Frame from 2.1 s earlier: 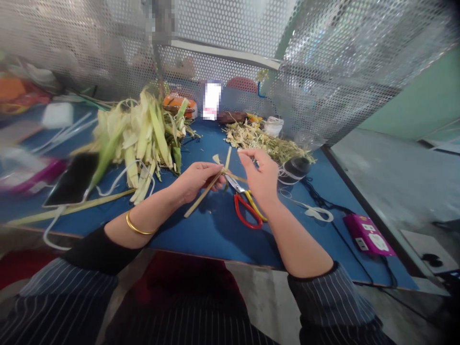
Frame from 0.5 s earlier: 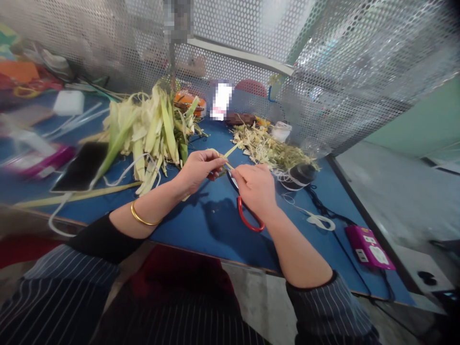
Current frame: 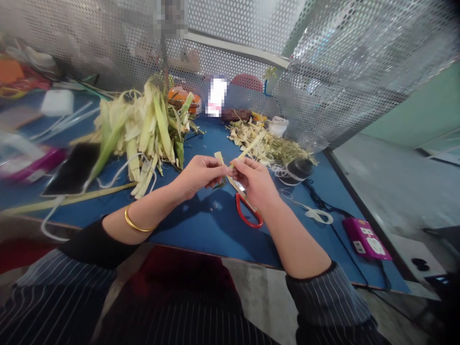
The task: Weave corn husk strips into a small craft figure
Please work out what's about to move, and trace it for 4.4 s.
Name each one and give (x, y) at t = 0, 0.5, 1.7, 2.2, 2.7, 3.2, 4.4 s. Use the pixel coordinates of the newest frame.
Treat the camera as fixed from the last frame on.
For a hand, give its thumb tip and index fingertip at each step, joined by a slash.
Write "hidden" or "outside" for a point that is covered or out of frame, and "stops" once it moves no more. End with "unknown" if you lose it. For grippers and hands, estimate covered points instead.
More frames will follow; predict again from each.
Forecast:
woven corn husk strips: (229, 170) (219, 160) (217, 168) (214, 163) (222, 165) (226, 166) (229, 165)
left hand: (235, 169)/(227, 178) (222, 156)/(222, 161) (226, 158)/(224, 168) (220, 151)/(223, 160) (225, 154)/(227, 167) (226, 156)/(230, 167) (231, 171)/(231, 169)
right hand: (234, 161)/(233, 166) (230, 168)/(231, 175) (216, 191)/(209, 190) (211, 190)/(203, 185) (231, 169)/(230, 168) (234, 164)/(230, 162) (234, 162)/(235, 165)

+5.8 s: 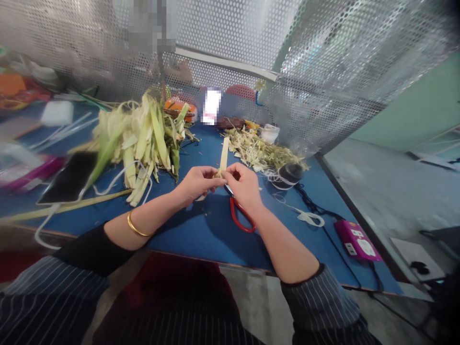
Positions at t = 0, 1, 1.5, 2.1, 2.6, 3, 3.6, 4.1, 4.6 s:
woven corn husk strips: (221, 174) (216, 170) (219, 173) (222, 180) (228, 189) (228, 192) (223, 186) (218, 176) (214, 174)
left hand: (227, 180)/(225, 178) (219, 172)/(221, 169) (219, 175)/(220, 172) (220, 182)/(224, 184) (225, 191)/(229, 196) (224, 197)/(224, 203) (231, 191)/(224, 197) (226, 178)/(224, 184) (220, 172)/(221, 177)
right hand: (225, 172)/(226, 177) (231, 171)/(228, 170) (224, 178)/(228, 190) (220, 174)/(222, 175) (229, 169)/(234, 174) (231, 167)/(235, 174) (240, 158)/(240, 163) (231, 165)/(232, 159) (231, 169)/(226, 167)

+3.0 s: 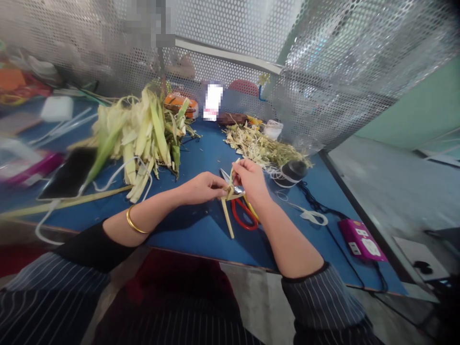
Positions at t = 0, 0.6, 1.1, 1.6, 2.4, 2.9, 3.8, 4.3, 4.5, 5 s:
woven corn husk strips: (229, 190) (224, 183) (218, 173) (215, 171) (215, 165) (214, 165) (215, 163) (218, 167) (222, 172) (224, 177)
left hand: (225, 194)/(224, 200) (233, 188)/(225, 194) (227, 175)/(225, 181) (221, 169)/(222, 174) (222, 167)/(222, 164) (220, 164)/(219, 162) (219, 166)/(218, 164) (220, 160)/(220, 170) (226, 167)/(225, 177) (228, 180)/(223, 188)
right hand: (232, 164)/(236, 171) (242, 155)/(242, 159) (232, 161)/(233, 155) (233, 166)/(227, 163) (215, 177)/(218, 186) (213, 187)/(213, 192) (222, 171)/(226, 179) (227, 164)/(222, 172) (227, 166)/(227, 172) (228, 167)/(232, 174)

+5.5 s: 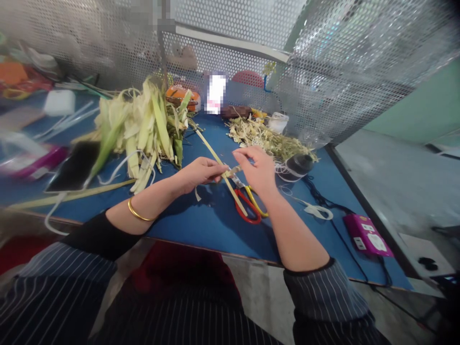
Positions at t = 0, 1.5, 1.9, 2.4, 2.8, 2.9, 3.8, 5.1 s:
woven corn husk strips: (227, 172) (222, 163) (228, 172) (221, 157) (220, 159) (220, 160) (219, 159) (225, 165)
left hand: (232, 168)/(222, 181) (225, 161)/(224, 166) (231, 172)/(231, 177) (225, 162)/(226, 157) (225, 162)/(225, 157) (225, 162)/(225, 157) (224, 161)/(220, 162) (227, 161)/(221, 173)
right hand: (235, 154)/(234, 160) (226, 163)/(229, 173) (229, 159)/(234, 168) (218, 168)/(221, 177) (221, 172)/(222, 182) (221, 173)/(222, 183) (224, 166)/(228, 172) (229, 157)/(225, 162)

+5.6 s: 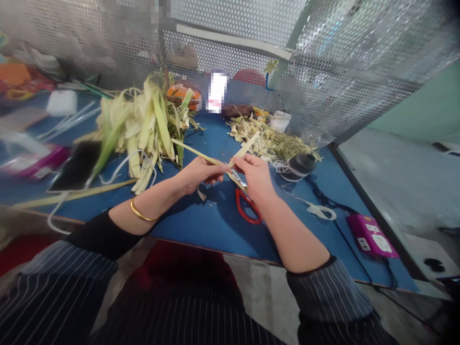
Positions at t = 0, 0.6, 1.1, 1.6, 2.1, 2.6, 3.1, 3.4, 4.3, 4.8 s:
woven corn husk strips: (230, 169) (223, 164) (219, 164) (215, 160) (220, 164) (222, 166) (216, 159) (214, 158) (217, 154) (213, 155)
left hand: (231, 170)/(230, 176) (223, 157)/(224, 171) (223, 158)/(222, 170) (219, 157)/(219, 162) (224, 159)/(223, 164) (226, 164)/(227, 167) (216, 152)/(222, 157) (218, 154)/(219, 156) (220, 153)/(224, 154) (217, 151)/(218, 154)
right hand: (233, 158)/(234, 166) (226, 164)/(226, 156) (223, 168)/(221, 165) (227, 164)/(224, 171) (222, 170)/(221, 173) (225, 164)/(229, 171) (222, 168)/(223, 156) (226, 165)/(224, 165) (247, 145)/(240, 148) (221, 187)/(214, 187)

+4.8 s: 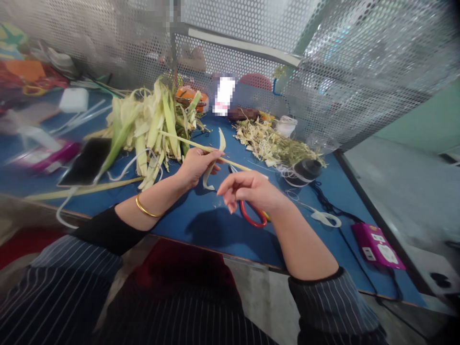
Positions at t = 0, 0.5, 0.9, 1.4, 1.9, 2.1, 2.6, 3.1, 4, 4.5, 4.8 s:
woven corn husk strips: (220, 157) (231, 190) (218, 164) (217, 158) (230, 165) (231, 166) (233, 165) (227, 163) (224, 159) (224, 161) (230, 165)
left hand: (225, 153)/(225, 156) (241, 188)/(235, 197) (221, 152)/(227, 161) (216, 145)/(226, 153) (231, 157)/(235, 167) (231, 163)/(232, 165) (237, 169)/(235, 167) (234, 163)/(234, 162) (231, 165)/(232, 161) (231, 166)/(231, 164) (233, 171)/(234, 170)
right hand: (229, 189)/(221, 188) (232, 169)/(232, 173) (224, 180)/(225, 184) (221, 179)/(217, 176) (237, 165)/(237, 170) (233, 168)/(235, 171) (234, 170)/(236, 172) (230, 168)/(229, 172) (223, 176)/(218, 176) (224, 178)/(218, 179) (235, 164)/(236, 168)

